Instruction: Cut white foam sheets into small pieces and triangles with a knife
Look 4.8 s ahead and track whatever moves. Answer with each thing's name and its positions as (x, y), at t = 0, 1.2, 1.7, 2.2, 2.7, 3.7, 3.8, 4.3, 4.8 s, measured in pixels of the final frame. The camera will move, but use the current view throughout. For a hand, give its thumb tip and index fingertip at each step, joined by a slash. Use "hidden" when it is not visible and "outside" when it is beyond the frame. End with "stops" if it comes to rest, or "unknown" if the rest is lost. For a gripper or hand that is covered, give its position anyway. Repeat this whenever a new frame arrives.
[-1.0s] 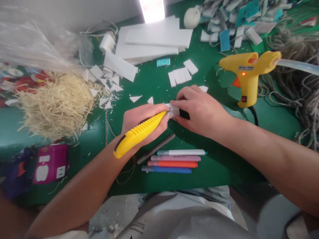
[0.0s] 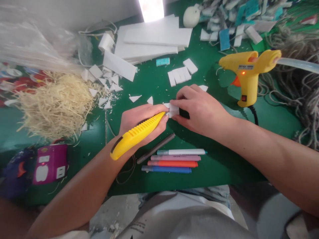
yellow utility knife: (139, 134) (140, 135) (138, 137) (137, 135) (137, 138) stops

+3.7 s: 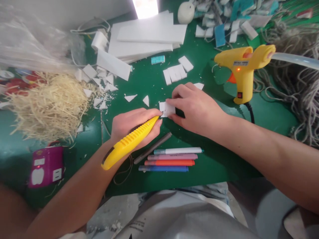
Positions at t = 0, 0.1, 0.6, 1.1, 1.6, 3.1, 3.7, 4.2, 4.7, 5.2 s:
yellow utility knife: (131, 140) (131, 140) (130, 140) (131, 141) (120, 147) (139, 132) (134, 136) (129, 141) (126, 143) (134, 128)
left hand: (159, 119)/(161, 117) (159, 118)/(162, 116) (158, 118)/(160, 117) (159, 119)/(161, 117) (154, 121)/(158, 122) (163, 113)/(166, 110) (162, 116)/(165, 115) (159, 120)/(163, 119) (156, 122)/(161, 120) (159, 112)/(163, 109)

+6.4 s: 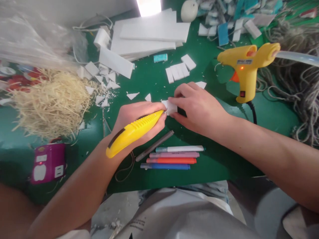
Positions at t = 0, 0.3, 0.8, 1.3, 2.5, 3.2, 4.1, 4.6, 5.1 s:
yellow utility knife: (135, 131) (132, 135) (127, 139) (136, 127) (139, 131) (123, 139) (118, 143) (131, 135) (132, 135)
left hand: (162, 113)/(166, 113) (161, 115)/(164, 115) (156, 118)/(161, 118) (164, 109)/(166, 106) (164, 112)/(166, 111) (156, 116)/(160, 116) (152, 117)/(158, 112) (160, 115)/(166, 112) (160, 115)/(167, 113)
right hand: (172, 111)/(169, 108) (172, 111)/(169, 107) (173, 110)/(169, 108) (173, 111)/(168, 107) (172, 111)/(169, 107) (173, 111)/(169, 106) (171, 117)/(166, 109) stops

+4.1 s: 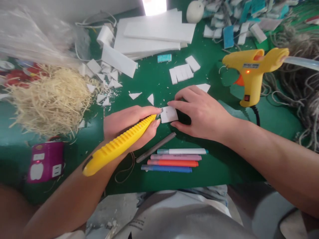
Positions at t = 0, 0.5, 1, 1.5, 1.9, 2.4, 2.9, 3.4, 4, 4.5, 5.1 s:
yellow utility knife: (121, 144) (134, 136) (134, 136) (135, 137) (131, 131) (129, 125) (131, 130) (130, 131) (135, 133) (137, 135) (135, 137)
left hand: (155, 118)/(162, 113) (164, 117)/(170, 114) (164, 117)/(170, 115) (165, 118)/(170, 115) (163, 117)/(169, 114) (160, 115)/(164, 110) (162, 118)/(168, 113) (162, 117)/(166, 112) (168, 115)/(169, 113) (167, 117)/(171, 115) (167, 117)/(170, 117)

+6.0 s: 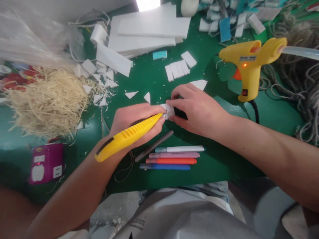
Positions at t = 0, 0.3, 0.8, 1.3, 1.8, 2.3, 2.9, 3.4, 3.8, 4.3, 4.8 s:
yellow utility knife: (130, 136) (129, 134) (127, 135) (126, 137) (123, 138) (122, 138) (102, 141) (119, 137) (124, 141) (119, 138) (118, 139)
left hand: (162, 115)/(166, 115) (161, 115)/(165, 115) (160, 117)/(164, 116) (160, 118)/(164, 119) (159, 118)/(162, 119) (158, 118)/(161, 120) (151, 116)/(155, 116) (155, 119)/(159, 117) (159, 120)/(162, 121) (155, 120)/(160, 120) (155, 121)/(159, 122)

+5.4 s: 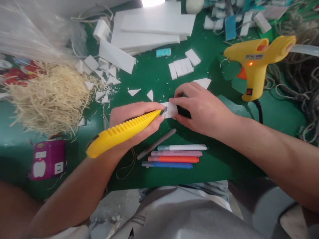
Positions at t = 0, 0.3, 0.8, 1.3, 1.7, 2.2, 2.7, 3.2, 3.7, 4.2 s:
yellow utility knife: (124, 132) (131, 130) (133, 130) (129, 135) (135, 134) (137, 134) (136, 135) (132, 135) (130, 137) (125, 138)
left hand: (161, 113)/(163, 110) (166, 112)/(168, 109) (166, 112)/(167, 109) (163, 110)/(167, 108) (168, 111)/(170, 110) (168, 114)/(169, 111) (166, 114)/(169, 111) (165, 115)/(168, 114) (163, 116)/(167, 116) (160, 118)/(165, 119)

